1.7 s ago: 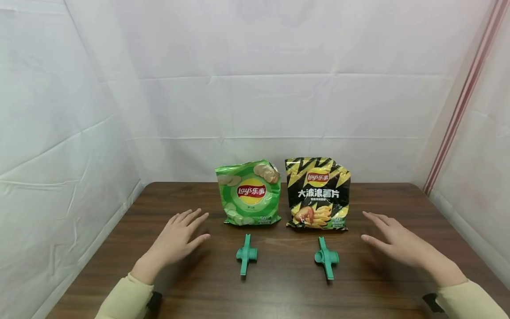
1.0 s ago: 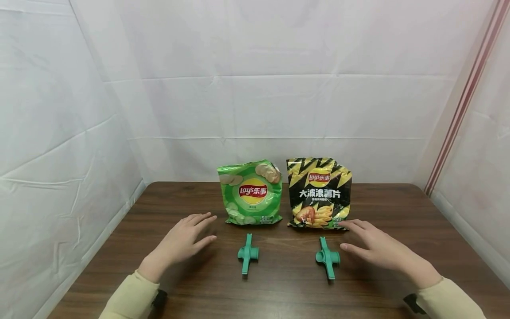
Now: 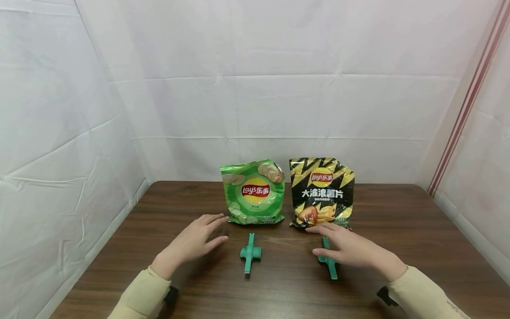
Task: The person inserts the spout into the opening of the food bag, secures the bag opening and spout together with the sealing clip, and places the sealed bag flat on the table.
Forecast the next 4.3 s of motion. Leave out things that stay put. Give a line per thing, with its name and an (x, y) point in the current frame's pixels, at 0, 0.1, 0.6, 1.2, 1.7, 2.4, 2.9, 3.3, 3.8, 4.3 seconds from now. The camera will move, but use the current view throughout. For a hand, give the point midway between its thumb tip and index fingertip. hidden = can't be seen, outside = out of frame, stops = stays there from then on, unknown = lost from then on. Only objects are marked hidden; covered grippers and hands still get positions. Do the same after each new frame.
left hand: (225, 224) (226, 224) (229, 225) (233, 226) (237, 228) (241, 227) (238, 225) stops
right hand: (302, 236) (300, 237) (289, 240) (279, 240) (271, 240) (258, 243) (254, 245) (255, 248) (250, 244) (248, 248)

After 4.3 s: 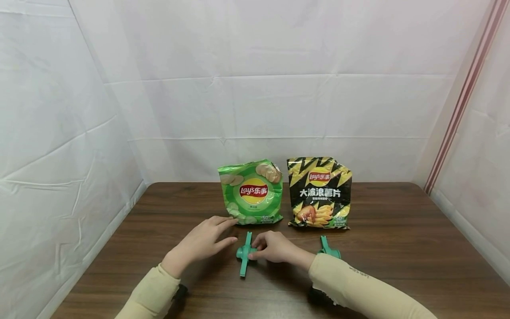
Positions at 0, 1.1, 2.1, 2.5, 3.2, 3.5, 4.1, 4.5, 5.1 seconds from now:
teal hinged sealing clip: (245, 253) (250, 248) (256, 230) (257, 227) (256, 227) (255, 228) (253, 228) stops
teal capped pour spout: (249, 253) (252, 246) (259, 227) (258, 224) (258, 222) (258, 223) (257, 223) stops
right hand: (247, 248) (250, 240) (255, 222) (253, 217) (252, 217) stops

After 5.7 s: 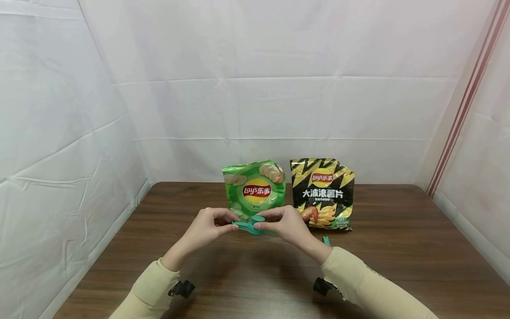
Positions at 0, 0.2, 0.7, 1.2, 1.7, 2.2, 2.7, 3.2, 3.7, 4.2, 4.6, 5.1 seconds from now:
teal hinged sealing clip: (253, 229) (254, 229) (254, 230) (255, 233) (255, 232) (254, 233) (254, 235) (253, 238) (254, 242) (254, 250) stops
teal capped pour spout: (257, 222) (258, 222) (258, 223) (257, 225) (257, 224) (257, 225) (256, 227) (255, 230) (252, 232) (254, 233) (257, 229) (260, 227)
left hand: (236, 222) (235, 221) (232, 221) (231, 224) (231, 223) (231, 226) (230, 227) (229, 229) (229, 233) (227, 239) (227, 241) (228, 244)

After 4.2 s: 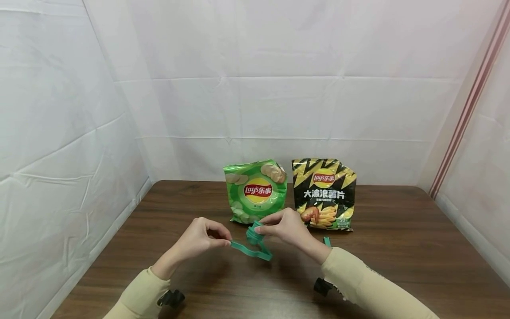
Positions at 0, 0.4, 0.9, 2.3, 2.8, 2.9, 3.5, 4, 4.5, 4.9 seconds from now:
teal capped pour spout: (255, 233) (258, 229) (261, 226) (264, 223) (264, 222) (266, 221) (269, 219) (271, 218) stops
left hand: (227, 239) (227, 240) (229, 244) (228, 251) (228, 243) (228, 239) (225, 218) (221, 196) (222, 180) (228, 170)
right hand: (252, 224) (256, 220) (258, 218) (261, 216) (262, 214) (263, 213) (267, 210) stops

